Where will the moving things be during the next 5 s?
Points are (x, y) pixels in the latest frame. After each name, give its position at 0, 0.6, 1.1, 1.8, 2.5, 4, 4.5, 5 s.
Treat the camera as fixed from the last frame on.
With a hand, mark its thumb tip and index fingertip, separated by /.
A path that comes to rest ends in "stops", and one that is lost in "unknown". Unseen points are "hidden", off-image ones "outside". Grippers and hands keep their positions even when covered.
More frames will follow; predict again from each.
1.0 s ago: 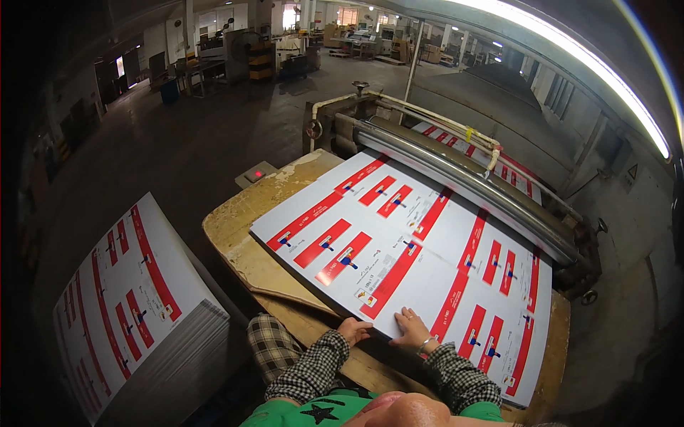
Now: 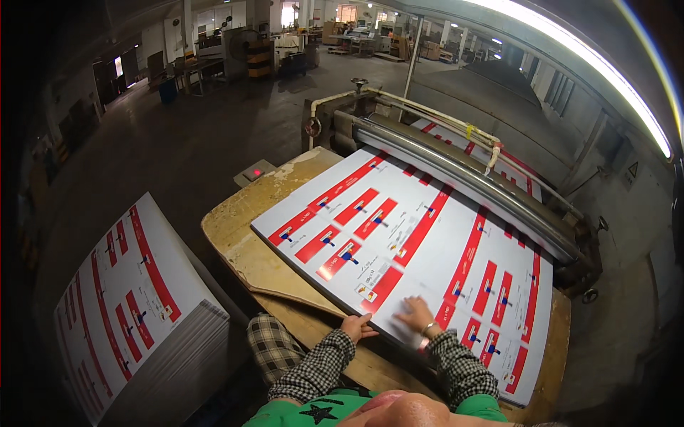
red and white printed sheet: (411, 294) (432, 255) (433, 255) hidden hidden hidden hidden hidden
red and white printed sheet: hidden hidden (399, 309) (433, 253) (440, 240) hidden hidden hidden
red and white printed sheet: hidden hidden hidden hidden hidden (430, 257) (428, 261) (453, 219)
left hand: (370, 314)/(371, 318) (357, 321)/(358, 327) (371, 317)/(371, 320) (361, 317)/(363, 321) (371, 316)/(373, 320) (365, 321)/(365, 327) (362, 321)/(364, 323) (369, 322)/(372, 319)
right hand: (395, 320)/(404, 304) (411, 323)/(407, 316) (405, 311)/(410, 302) (414, 319)/(410, 312) (393, 329)/(402, 314) (407, 320)/(406, 313) (403, 338)/(402, 327) (392, 340)/(396, 319)

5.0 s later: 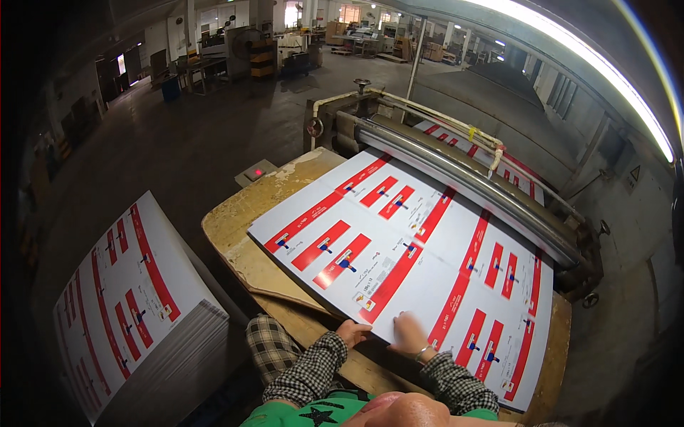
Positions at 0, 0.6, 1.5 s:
red and white printed sheet: (421, 282) (429, 264) hidden
right hand: (392, 343)/(396, 322) (399, 339)/(397, 330) (414, 322)/(411, 316)

